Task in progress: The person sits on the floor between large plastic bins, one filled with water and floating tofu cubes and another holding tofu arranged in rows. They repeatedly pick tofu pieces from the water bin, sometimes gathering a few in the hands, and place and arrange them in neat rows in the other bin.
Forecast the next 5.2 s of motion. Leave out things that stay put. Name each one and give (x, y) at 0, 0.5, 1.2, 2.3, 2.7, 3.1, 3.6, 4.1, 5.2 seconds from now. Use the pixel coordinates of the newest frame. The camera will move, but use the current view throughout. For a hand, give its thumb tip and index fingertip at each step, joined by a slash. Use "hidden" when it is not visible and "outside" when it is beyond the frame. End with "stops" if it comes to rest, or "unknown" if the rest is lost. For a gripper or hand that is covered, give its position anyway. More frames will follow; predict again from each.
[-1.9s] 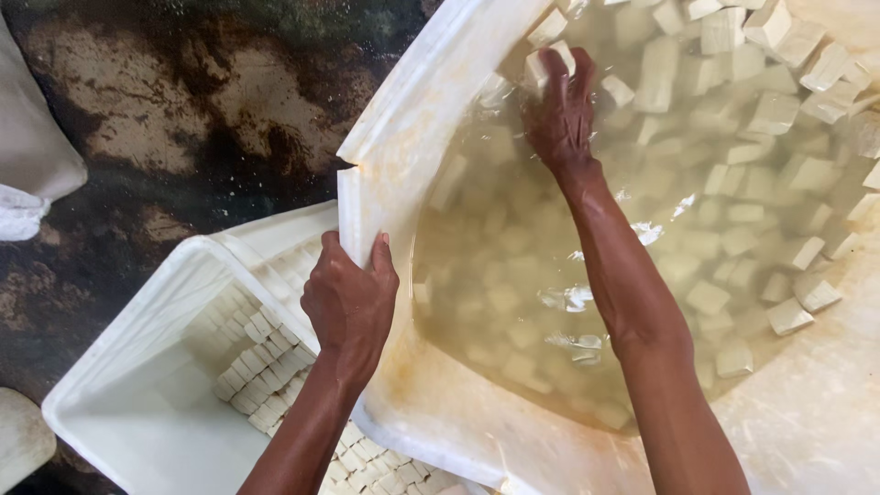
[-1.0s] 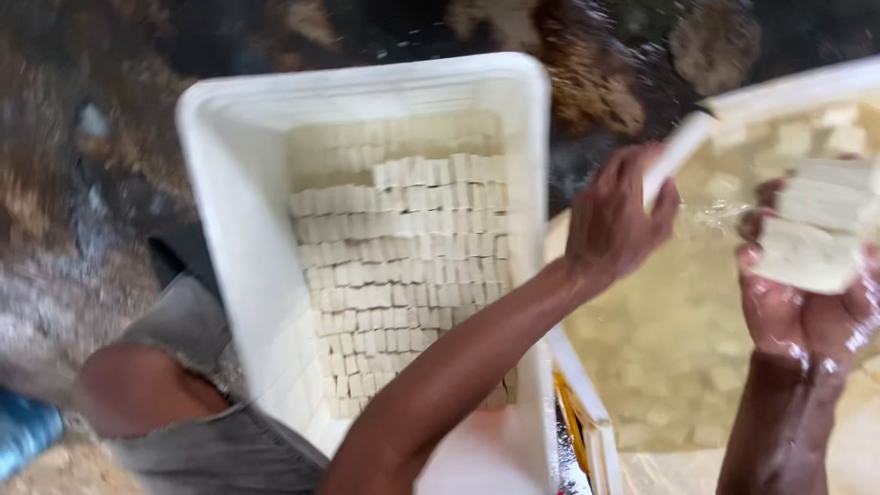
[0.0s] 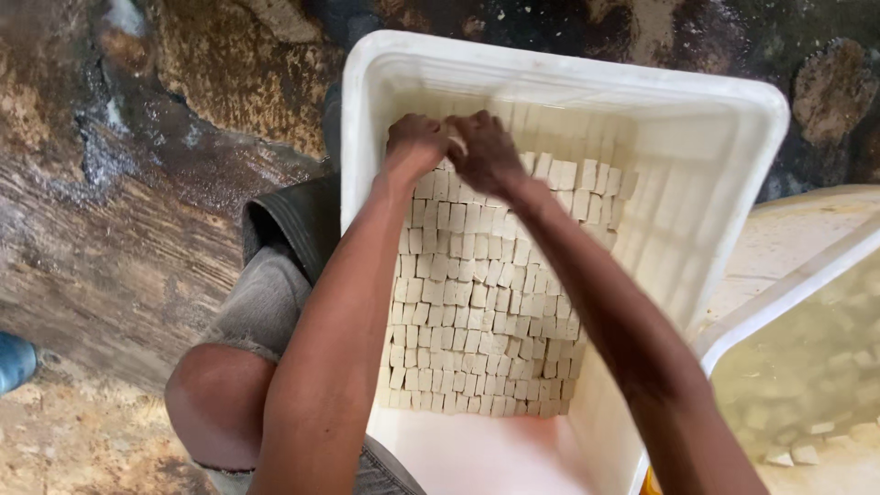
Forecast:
bunch of white tofu pieces: hidden hidden hidden (755, 314) (848, 438) (811, 478) (756, 425) (751, 317) (804, 276)
left hand: (455, 143)/(444, 143) (440, 144)/(436, 148) (495, 185)/(478, 162) (781, 351)/(836, 308) (822, 412)/(804, 387) (786, 434)/(796, 422) (826, 492)/(815, 432) (736, 398)/(751, 382) (753, 385)/(747, 375)
right hand: (442, 142)/(443, 114) (443, 177)/(452, 131) (668, 409)/(681, 392) (759, 323)/(772, 313) (874, 461)/outside outside/(867, 491) (747, 436)/(780, 408) (720, 317)/(765, 302) (799, 282)/(827, 268)

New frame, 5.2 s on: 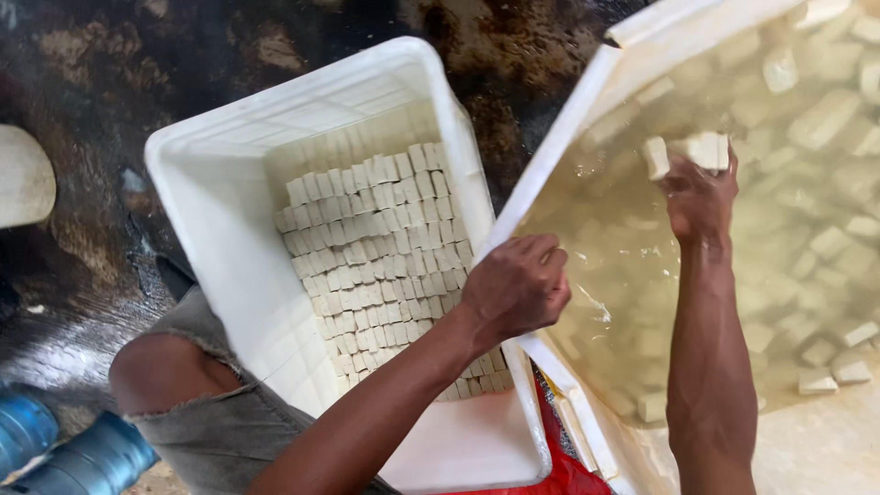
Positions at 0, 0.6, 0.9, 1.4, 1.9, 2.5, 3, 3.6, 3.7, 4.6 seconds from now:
bunch of white tofu pieces: (690, 153) (619, 192) (558, 188) (567, 188) (606, 243) (446, 277) (407, 123) (408, 134) hidden hidden
left hand: (560, 277)/(552, 269) (538, 280)/(546, 264) (522, 280)/(541, 262) (514, 279)/(536, 268) (571, 290)/(562, 222) (405, 329)/(375, 256) (416, 144)/(407, 128) (395, 131)/(396, 114) (399, 148)/(405, 124) (496, 194)/(469, 140)
right hand: (679, 161)/(717, 133) (599, 200)/(642, 169) (534, 198)/(555, 172) (540, 195)/(581, 163) (589, 256)/(624, 198) (409, 316)/(459, 222) (430, 134)/(389, 114) (428, 142)/(400, 102) (423, 142)/(404, 107) (722, 342)/(732, 326)

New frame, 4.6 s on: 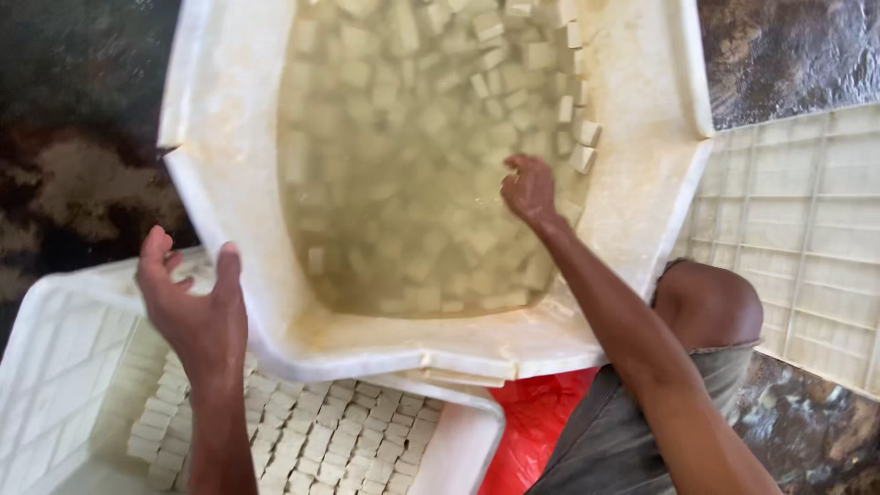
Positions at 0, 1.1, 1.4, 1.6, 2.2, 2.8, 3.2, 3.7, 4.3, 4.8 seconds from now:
bunch of white tofu pieces: hidden hidden hidden (532, 104) (521, 113) (503, 139) (428, 93) (441, 86) (392, 57) (384, 66)
left hand: (221, 256)/(161, 247) (239, 227)/(196, 253) (237, 228)/(192, 252) (237, 229)/(194, 253) (238, 223)/(199, 246) (239, 222)/(207, 244) (238, 218)/(205, 241) (240, 214)/(207, 241) (240, 208)/(213, 234) (241, 202)/(217, 227)
right hand: (506, 170)/(500, 156) (564, 145)/(561, 127) (563, 125)/(557, 110) (532, 118)/(523, 90) (516, 121)/(522, 95) (496, 152)/(496, 121) (420, 124)/(414, 76) (431, 123)/(425, 74) (380, 88)/(386, 22) (368, 88)/(395, 29)

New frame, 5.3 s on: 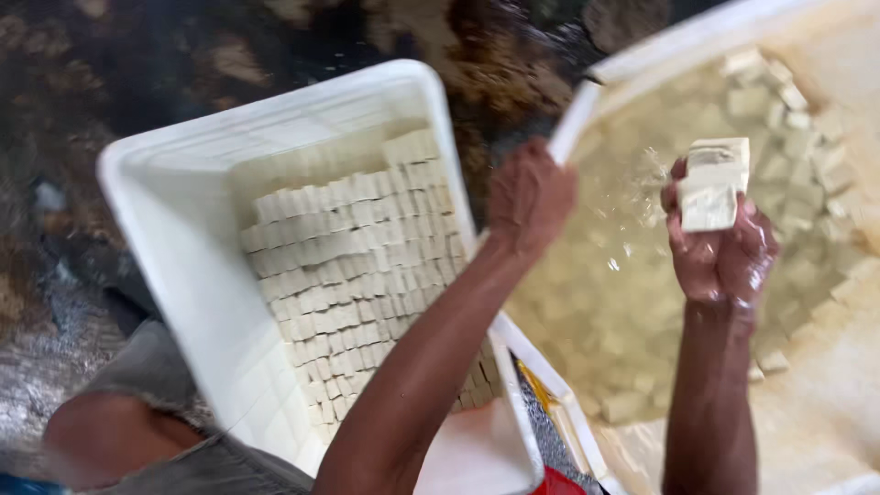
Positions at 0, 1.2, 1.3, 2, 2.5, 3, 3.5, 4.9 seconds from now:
bunch of white tofu pieces: (714, 183) (336, 155) (343, 165) (361, 162) (365, 163) (367, 156) hidden hidden
left hand: (563, 164)/(541, 160) (334, 157)/(334, 140) (339, 164)/(347, 163) (363, 174)/(362, 155) (365, 172)/(365, 153) (365, 167)/(358, 148) (343, 172)/(335, 149) (509, 211)/(479, 194)
right hand: (750, 205)/(721, 158) (344, 150)/(342, 134) (352, 165)/(354, 160) (372, 162)/(365, 149) (373, 160)/(376, 151) (373, 154)/(384, 139) (384, 212)/(377, 188) (587, 431)/(598, 407)

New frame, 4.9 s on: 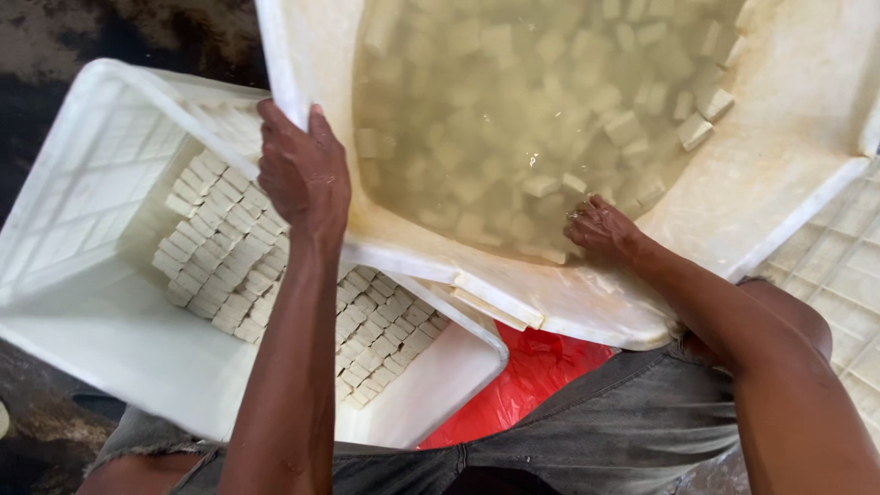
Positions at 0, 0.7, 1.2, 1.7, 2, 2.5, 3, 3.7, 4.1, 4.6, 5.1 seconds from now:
bunch of white tofu pieces: hidden (465, 147) (414, 40) outside (388, 59) (428, 208) (419, 322) (441, 355) (411, 386) (458, 282) (397, 111)
left hand: (314, 108)/(274, 111) (317, 102)/(284, 109) (320, 103)/(290, 114) (320, 104)/(289, 112) (330, 103)/(267, 58) (411, 247)/(404, 202) (362, 303)/(395, 279) (376, 328)/(411, 287) (373, 391)/(394, 340) (386, 358)/(388, 303) (309, 148)/(286, 132)
right hand: (579, 258)/(580, 231) (461, 127)/(453, 123) outside outside (389, 38)/(376, 2) (433, 191)/(430, 164) (419, 371)/(418, 308) (447, 418)/(458, 364) (408, 418)/(413, 386) (444, 303)/(464, 241) (377, 116)/(407, 79)

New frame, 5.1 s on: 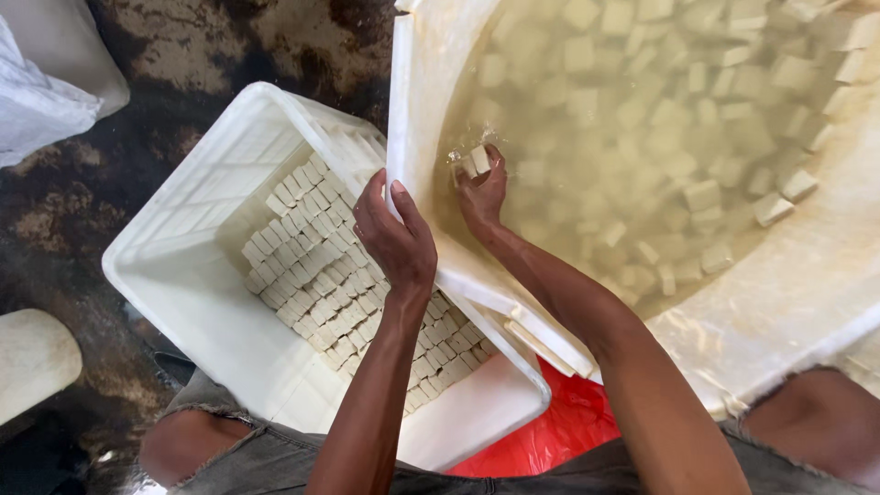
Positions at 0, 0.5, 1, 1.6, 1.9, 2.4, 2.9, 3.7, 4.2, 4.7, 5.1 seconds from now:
bunch of white tofu pieces: (474, 162) (468, 161) (520, 91) (293, 123) (316, 108) (324, 120) (319, 125) (291, 122) (291, 122) hidden hidden
left hand: (399, 189)/(383, 173) (405, 179)/(385, 167) (306, 160)/(301, 152) (341, 124)/(331, 110) (346, 132)/(330, 120) (354, 134)/(342, 127) (354, 138)/(341, 127) (347, 140)/(314, 124) (306, 163)/(299, 161) (311, 181)/(297, 174) (309, 181)/(291, 166)
right hand: (456, 165)/(488, 136) (439, 162)/(484, 141) (512, 92)/(503, 70) (313, 118)/(273, 133) (317, 114)/(292, 113) (347, 124)/(311, 132) (335, 142)/(308, 128) (356, 159)/(334, 146) (489, 123)/(498, 89) (501, 174)/(503, 148) (466, 153)/(476, 139)

